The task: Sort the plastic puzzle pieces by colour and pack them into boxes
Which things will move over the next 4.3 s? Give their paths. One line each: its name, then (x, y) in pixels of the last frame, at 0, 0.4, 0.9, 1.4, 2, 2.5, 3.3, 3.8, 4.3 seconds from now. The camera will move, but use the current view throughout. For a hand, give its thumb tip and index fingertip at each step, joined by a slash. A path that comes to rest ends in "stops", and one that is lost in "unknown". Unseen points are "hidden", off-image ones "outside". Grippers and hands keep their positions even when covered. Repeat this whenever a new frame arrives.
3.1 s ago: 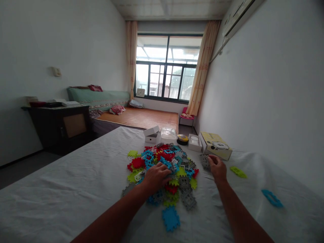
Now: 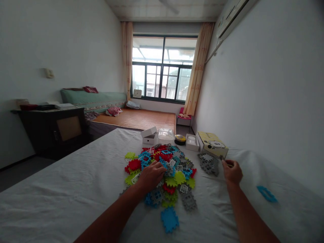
grey puzzle piece: hidden hidden (177, 161) (177, 162) (202, 161) hidden hidden hidden hidden
left hand: (164, 172)/(166, 174) (165, 174)/(167, 170) (160, 164)/(162, 163) (163, 167)/(164, 168) (162, 166)/(164, 166) (163, 181)/(166, 173) (157, 168)/(158, 168) stops
right hand: (221, 159)/(224, 162) (218, 158)/(217, 161) (183, 161)/(182, 160) (184, 160)/(183, 160) (205, 159)/(206, 161) (171, 179)/(168, 168) (170, 180)/(168, 177) (168, 181)/(168, 179) (183, 164)/(179, 160)

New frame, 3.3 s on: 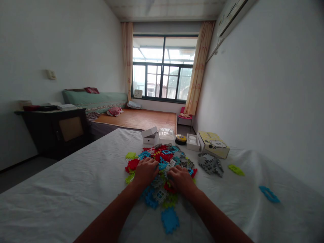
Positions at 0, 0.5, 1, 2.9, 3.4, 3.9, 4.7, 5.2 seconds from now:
solid blue square puzzle piece: (170, 220) (170, 220) (170, 220) (170, 220) (170, 220) (170, 220) (174, 212) (266, 190)
blue open-frame puzzle piece: hidden hidden (174, 178) (201, 154) (230, 170) (266, 192) (268, 198) hidden
left hand: (157, 168)/(158, 168) (157, 167)/(158, 167) (158, 169)/(159, 168) (163, 177)/(161, 178) (162, 176)/(161, 178) stops
right hand: (170, 180)/(168, 177) (169, 181)/(168, 179) (183, 163)/(180, 160) (204, 155)/(204, 155) unknown

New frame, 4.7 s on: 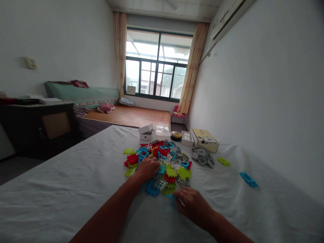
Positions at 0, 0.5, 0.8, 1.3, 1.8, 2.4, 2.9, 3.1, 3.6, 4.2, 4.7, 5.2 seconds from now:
solid blue square puzzle piece: (173, 198) (246, 177) (247, 177) stops
lime green puzzle piece: (184, 173) (184, 173) (184, 173) (183, 171) (189, 160) (207, 160) (222, 160) (222, 160) hidden hidden hidden hidden
lime green puzzle piece: (171, 171) (171, 171) (171, 171) (171, 171) (171, 171) (171, 171) (169, 171) (169, 169) (209, 150) (223, 160) (225, 162) (225, 162)
blue toothed puzzle piece: hidden hidden hidden hidden hidden hidden hidden hidden hidden hidden (166, 163) (169, 171)
left hand: (160, 166)/(158, 169) (160, 167)/(159, 169) (160, 165)/(160, 167) (161, 167)/(160, 168) (161, 167)/(163, 167) (160, 166)/(162, 166) (162, 175)/(161, 171) (162, 174)/(160, 172) (162, 173)/(161, 171) (160, 171)/(159, 171) (161, 164)/(164, 162) (165, 169)/(169, 168)
right hand: (177, 200)/(174, 200) (254, 175)/(254, 175) (234, 164)/(231, 162) (181, 175)/(179, 167) (192, 157)/(189, 157) (221, 163)/(218, 158) (173, 175)/(170, 168) (172, 174)/(170, 172) (215, 151)/(212, 153) (228, 160)/(230, 157) (177, 166)/(173, 159) (172, 173)/(170, 172)

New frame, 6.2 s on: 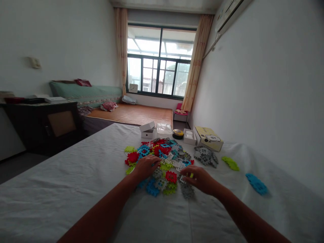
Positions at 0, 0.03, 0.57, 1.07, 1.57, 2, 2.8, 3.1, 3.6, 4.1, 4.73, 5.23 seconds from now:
blue square puzzle piece: (152, 188) (152, 188) (152, 186) (168, 171) (217, 152) (227, 156) (258, 181) (251, 177) (264, 188) stops
left hand: (159, 163)/(162, 162) (159, 163)/(161, 162) (157, 161)/(160, 160) (156, 160)/(159, 159) (156, 160)/(159, 159) (156, 160)/(158, 159) (157, 161)/(159, 160) (157, 161)/(159, 160) (157, 161)/(159, 160) (154, 159)/(157, 158) (162, 167)/(162, 167) (164, 163)/(166, 161)
right hand: (183, 178)/(180, 175) (178, 183)/(174, 176) (154, 198)/(151, 184) (170, 171)/(172, 171) (220, 151)/(223, 154) (229, 157)/(233, 159) (271, 178)/(274, 181) (244, 176)/(244, 170) (222, 163)/(219, 158) (176, 172)/(175, 166) (179, 166)/(178, 168) (176, 165)/(176, 166)

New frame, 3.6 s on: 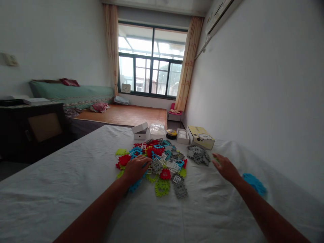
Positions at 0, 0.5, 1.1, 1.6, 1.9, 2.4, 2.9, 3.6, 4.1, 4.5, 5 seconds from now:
lime green square puzzle piece: hidden (163, 187) (163, 187) (163, 187) (163, 187) (162, 189) (171, 181) (181, 174) (176, 184) stops
blue cut-out puzzle piece: hidden hidden hidden hidden hidden hidden hidden (177, 167) (170, 173) (169, 175) (164, 178)
left hand: (150, 163)/(152, 162) (147, 161)/(150, 161) (155, 169)/(155, 170) (156, 166)/(159, 163) (156, 166)/(159, 166) (163, 188)/(165, 178) (161, 176)/(163, 174) (157, 179)/(154, 180) (148, 163)/(152, 161) (154, 167)/(156, 168) (154, 167)/(156, 168)
right hand: (214, 162)/(211, 157) (170, 173)/(168, 167) (173, 167)/(172, 169) (169, 167)/(169, 168) unknown

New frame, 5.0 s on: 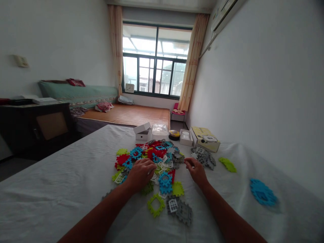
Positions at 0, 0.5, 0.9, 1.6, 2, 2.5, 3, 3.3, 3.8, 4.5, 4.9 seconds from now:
blue square puzzle piece: (263, 192) (263, 192) (263, 192) (263, 192) (263, 192) (263, 192) (260, 190) (250, 175) (254, 176) stops
red puzzle piece: hidden hidden hidden (143, 154) (144, 165) (249, 208) (266, 210) stops
left hand: (155, 170)/(157, 171) (154, 170)/(157, 171) (153, 171)/(156, 172) (155, 173)/(155, 175) (145, 161)/(147, 161) (150, 163)/(152, 163) (152, 166)/(154, 166) (155, 168)/(156, 168) (157, 169)/(158, 169) (150, 165)/(156, 164) (150, 165)/(154, 165)
right hand: (186, 162)/(184, 161) (225, 164)/(225, 159) (224, 164)/(224, 158) (152, 155)/(152, 149) (165, 158)/(165, 158) (248, 196)/(246, 194) (259, 193)/(258, 182) (250, 179)/(248, 169) (253, 203)/(244, 192) (173, 168)/(169, 163) (159, 170)/(157, 166)

